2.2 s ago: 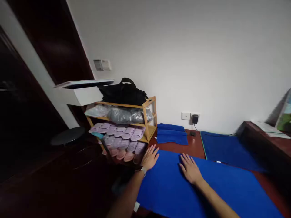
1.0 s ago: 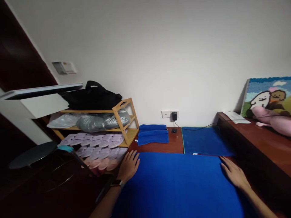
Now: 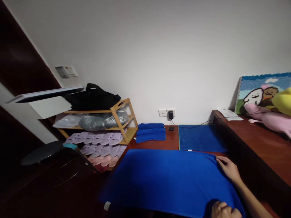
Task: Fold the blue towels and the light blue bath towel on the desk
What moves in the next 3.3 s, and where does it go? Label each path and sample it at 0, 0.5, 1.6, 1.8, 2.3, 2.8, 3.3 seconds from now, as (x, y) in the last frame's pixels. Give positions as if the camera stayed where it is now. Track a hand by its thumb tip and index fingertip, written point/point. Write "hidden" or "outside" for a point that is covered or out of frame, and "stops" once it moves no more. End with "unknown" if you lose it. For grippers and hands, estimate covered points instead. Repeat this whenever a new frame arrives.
blue towel with white tag: (172, 179) (163, 177) (138, 179) (138, 181) (133, 193) outside outside
right hand: (217, 158)/(216, 158) (195, 151)/(193, 147) (129, 155)/(128, 154) (127, 155)/(128, 156) (122, 165)/(123, 162) (156, 172)/(160, 161) (177, 203)/(180, 181)

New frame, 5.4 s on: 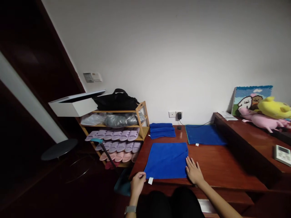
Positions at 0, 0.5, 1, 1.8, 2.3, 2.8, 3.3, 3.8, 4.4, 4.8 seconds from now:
left hand: (148, 174)/(147, 175) (160, 161)/(162, 159) (168, 161)/(167, 153) (176, 147)/(175, 144) (161, 146)/(160, 142) (160, 144)/(159, 141) (171, 148)/(170, 143) (159, 147)/(157, 143) (162, 145)/(160, 141) (180, 150)/(179, 145)
right hand: (187, 168)/(187, 159) (188, 175)/(188, 167) (182, 148)/(184, 143) stops

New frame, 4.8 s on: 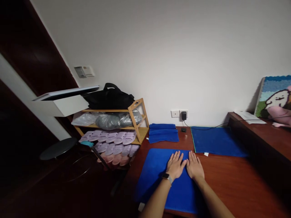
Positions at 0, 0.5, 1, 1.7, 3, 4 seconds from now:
left hand: (184, 160)/(182, 152) (156, 160)/(153, 152) (157, 159)/(154, 152) (185, 174)/(182, 163) (161, 170)/(158, 160) (149, 183)/(146, 171)
right hand: (188, 160)/(190, 152) (187, 159)/(190, 152) (188, 170)/(191, 161) (189, 172)/(190, 162) (189, 183)/(191, 171) (189, 194)/(193, 180)

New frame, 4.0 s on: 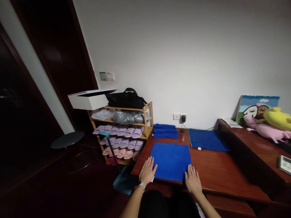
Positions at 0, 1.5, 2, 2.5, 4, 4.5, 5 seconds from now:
left hand: (157, 165)/(153, 157) (153, 168)/(151, 159) (152, 168)/(150, 160) (163, 161)/(161, 153) (156, 159)/(153, 152) (186, 156)/(183, 151) (159, 155)/(156, 150)
right hand: (186, 172)/(189, 165) (186, 174)/(189, 167) (185, 162)/(187, 157) (185, 162)/(187, 156) (183, 156)/(185, 151) stops

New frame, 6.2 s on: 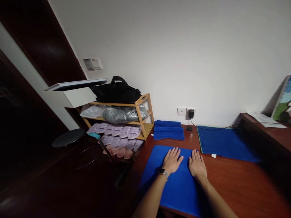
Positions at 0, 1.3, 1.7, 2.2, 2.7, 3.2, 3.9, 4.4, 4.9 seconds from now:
left hand: (181, 156)/(180, 149) (183, 171)/(182, 160) (155, 168)/(153, 158) (156, 166)/(153, 157) (189, 191)/(185, 173) (152, 186)/(150, 171) (195, 184)/(192, 169) (150, 171)/(147, 160) (157, 165)/(153, 156)
right hand: (190, 158)/(193, 151) (191, 167)/(194, 159) (191, 167)/(194, 158) (192, 188)/(195, 175) (192, 189)/(194, 175) (192, 188)/(195, 175) (193, 191)/(193, 177) (192, 187)/(196, 175) (191, 171)/(194, 162)

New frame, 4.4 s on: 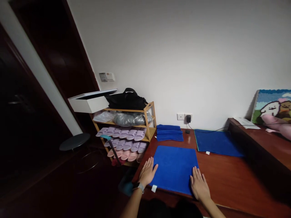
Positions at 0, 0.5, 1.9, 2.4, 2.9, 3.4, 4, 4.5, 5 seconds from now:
blue towel with white tag: (175, 168) (175, 168) (175, 168) (175, 168) (175, 168) (175, 168) (175, 168) (168, 170) (190, 217)
blue towel with green trim: (216, 142) (216, 142) (216, 142) (216, 142) (215, 140) (222, 158) (242, 188) hidden hidden
left hand: (156, 165)/(153, 157) (162, 160)/(158, 154) (185, 152)/(182, 145) (160, 150)/(157, 145) (160, 151)/(158, 146) (155, 158)/(156, 152) (149, 187)/(153, 176) (140, 186)/(145, 185) (143, 172)/(146, 165)
right hand: (191, 176)/(193, 167) (189, 164)/(192, 158) (188, 154)/(190, 148) (188, 153)/(189, 149) (211, 149)/(211, 144) (218, 178)/(216, 169) (221, 196)/(217, 183) (194, 196)/(190, 196) (254, 188)/(238, 176)

